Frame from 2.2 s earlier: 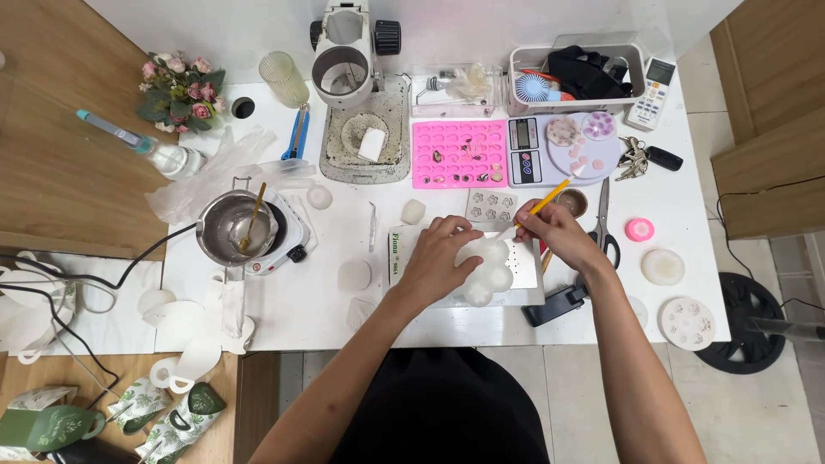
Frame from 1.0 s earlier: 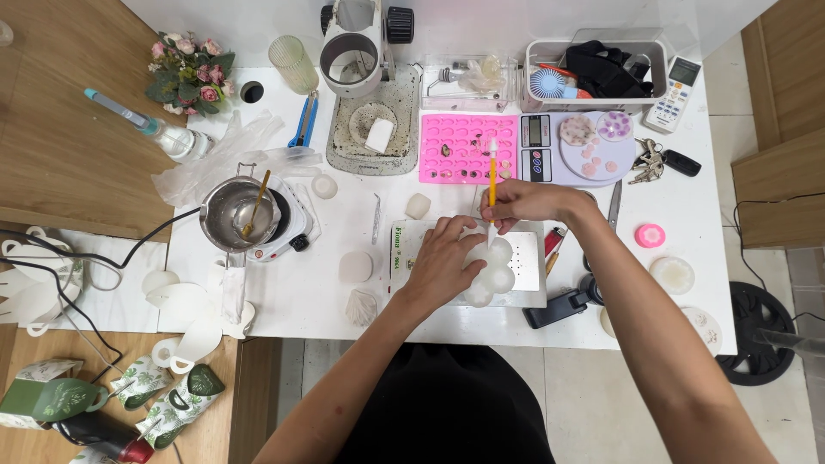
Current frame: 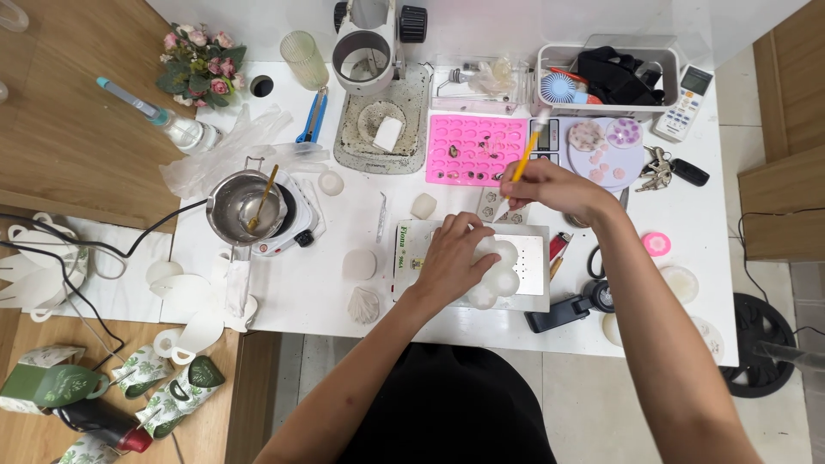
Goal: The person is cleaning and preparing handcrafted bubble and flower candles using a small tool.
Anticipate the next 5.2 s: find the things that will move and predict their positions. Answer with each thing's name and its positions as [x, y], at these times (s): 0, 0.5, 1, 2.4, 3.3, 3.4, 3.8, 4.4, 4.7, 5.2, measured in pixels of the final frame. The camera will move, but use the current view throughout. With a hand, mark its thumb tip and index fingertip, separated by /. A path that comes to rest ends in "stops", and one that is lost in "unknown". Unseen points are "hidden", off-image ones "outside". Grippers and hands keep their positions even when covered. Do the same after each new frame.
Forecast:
yellow pen-shaped craft tool: [521, 166] [605, 243] [608, 271] [585, 245] [571, 239] [592, 251] [598, 280] [611, 308] [665, 353] [584, 290]
left hand: [494, 261]/[492, 236] [497, 254]/[498, 240] [504, 249]/[501, 245] [491, 245]/[492, 242] [477, 239]/[477, 237] [438, 222]/[437, 219] [220, 212]/[220, 210] [234, 221]/[227, 219] [279, 226]/[275, 220] [403, 273]/[404, 266]
right hand: [504, 198]/[503, 205] [585, 242]/[579, 246] [586, 268]/[578, 272] [561, 243]/[554, 247] [551, 239]/[542, 241] [566, 248]/[556, 247] [585, 272]/[575, 270] [594, 292]/[581, 295] [656, 337]/[636, 340] [566, 291]/[570, 300]

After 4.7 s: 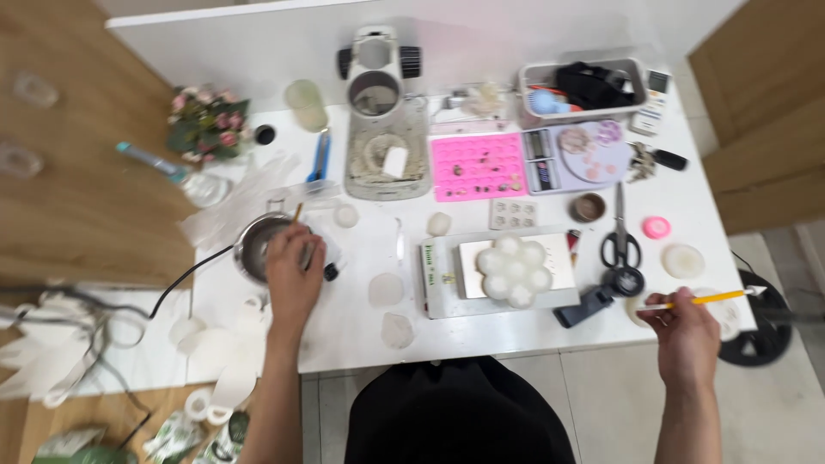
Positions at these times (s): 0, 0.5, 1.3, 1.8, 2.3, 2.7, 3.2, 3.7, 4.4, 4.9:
white flower-shaped bubble silicone mold: [514, 271] [514, 271] [514, 271] [514, 271] [514, 271] [514, 271] [511, 265] [507, 261] [573, 239] [639, 238]
yellow pen-shaped craft tool: [699, 300] [603, 266] [603, 244] [586, 242] [572, 237] [582, 234] [582, 234] [582, 234] hidden hidden
left hand: [321, 245]/[316, 240] [449, 267]/[448, 261] [532, 241]/[536, 241] [278, 216]/[267, 222] [351, 240]/[342, 233] [453, 259]/[458, 253] [472, 259]/[471, 250] [478, 253]/[473, 244] [526, 239]/[532, 215] [587, 249]/[578, 201]
right hand: [686, 288]/[669, 295] [588, 269]/[592, 278] [591, 250]/[591, 256] [572, 249]/[578, 257] [586, 232]/[588, 249] [557, 308]/[547, 306] [588, 285]/[576, 271] [502, 302]/[544, 274] [598, 256]/[578, 224] [664, 247]/[674, 197]

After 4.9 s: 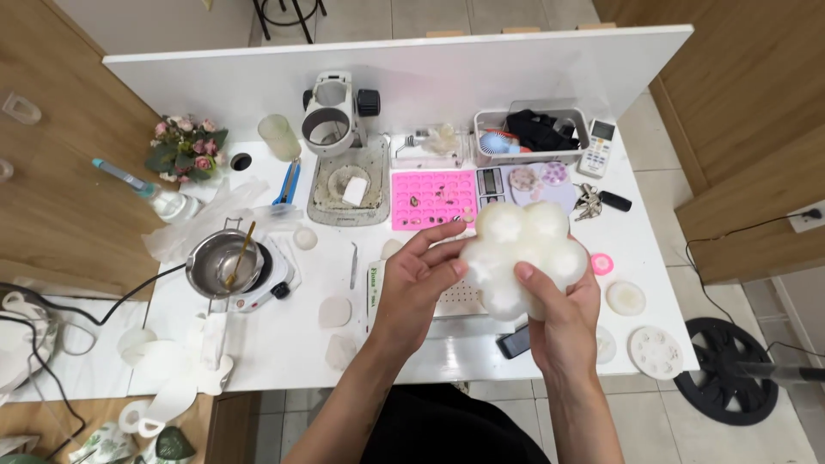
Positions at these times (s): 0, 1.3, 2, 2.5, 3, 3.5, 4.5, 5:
white flower-shaped bubble silicone mold: [523, 259] [520, 276] [511, 296] [512, 301] [495, 262] [475, 248] [477, 265] [483, 263]
left hand: [463, 263]/[463, 222] [467, 261]/[476, 245] [473, 247]/[476, 267] [480, 258]/[477, 283] [473, 265]/[473, 277] [465, 262]/[461, 243] [481, 279]/[449, 231] [490, 309]/[448, 227]
right hand: [523, 261]/[543, 221] [521, 290]/[543, 225] [518, 308]/[531, 239] [518, 317]/[521, 246] [526, 294]/[520, 223] [492, 282]/[501, 235] [497, 278]/[493, 252] [506, 274]/[501, 247]

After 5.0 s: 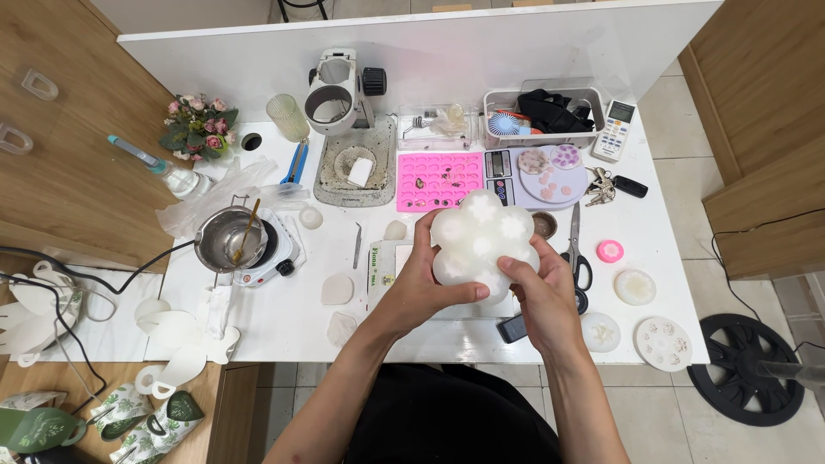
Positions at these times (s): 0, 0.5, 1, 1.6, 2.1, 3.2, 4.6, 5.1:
white flower-shaped bubble silicone mold: [483, 246] [481, 258] [480, 283] [478, 284] [475, 292] [478, 295] [479, 296] [481, 287]
left hand: [485, 290]/[449, 209] [462, 253]/[455, 230] [473, 268]/[469, 246] [471, 263]/[470, 237] [465, 249]/[470, 259] [458, 233]/[474, 255] [470, 246]/[470, 261] [460, 234]/[478, 251]
right hand: [505, 259]/[503, 232] [498, 265]/[500, 233] [491, 273]/[492, 242] [490, 274]/[491, 236] [501, 253]/[483, 253] [485, 280]/[480, 248] [490, 269]/[483, 256] [497, 268]/[495, 238]

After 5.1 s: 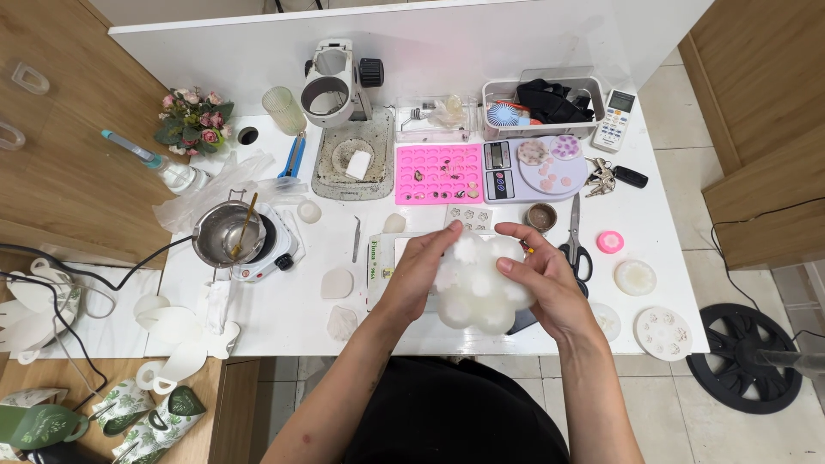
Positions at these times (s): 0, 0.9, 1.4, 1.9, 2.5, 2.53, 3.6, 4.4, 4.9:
left hand: [460, 228]/[478, 244] [465, 224]/[479, 242] [472, 227]/[482, 243] [477, 233]/[488, 255] [477, 237]/[481, 256] [473, 235]/[481, 254] [453, 225]/[465, 245] [489, 257]/[491, 251] [482, 237]/[489, 254]
right hand: [497, 262]/[495, 231] [500, 258]/[494, 238] [509, 248]/[506, 228] [510, 247]/[495, 247] [511, 247]/[492, 245] [515, 245]/[494, 243] [511, 256]/[497, 243] [498, 276]/[502, 248] [515, 246]/[497, 249]

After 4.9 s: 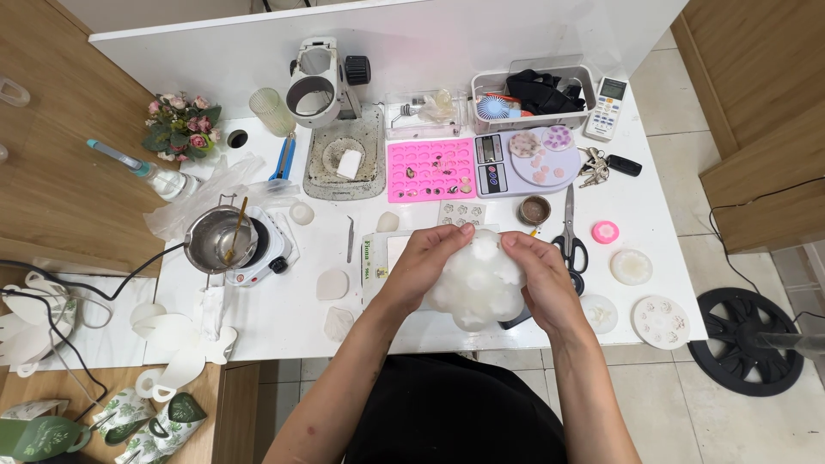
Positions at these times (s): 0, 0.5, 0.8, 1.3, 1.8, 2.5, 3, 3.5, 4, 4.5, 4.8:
white flower-shaped bubble silicone mold: [477, 280] [478, 277] [472, 277] [475, 276] [472, 283] [467, 281] [474, 247] [471, 268] [463, 281] [467, 281] [478, 279]
left hand: [473, 232]/[480, 249] [457, 221]/[467, 240] [454, 219]/[471, 241] [465, 229]/[465, 247] [472, 234]/[472, 245] [462, 232]/[467, 251] [462, 251]/[459, 219] [444, 231]/[456, 226] [450, 227]/[462, 237] [454, 224]/[463, 242] [475, 253]/[473, 243]
right hand: [506, 240]/[489, 244] [481, 256]/[479, 239] [478, 264]/[476, 241] [499, 242]/[482, 240] [493, 241]/[477, 244] [487, 249]/[477, 230] [495, 245]/[489, 224] [501, 244]/[483, 231] [490, 256]/[473, 245] [482, 258]/[470, 253] [490, 249]/[481, 251]

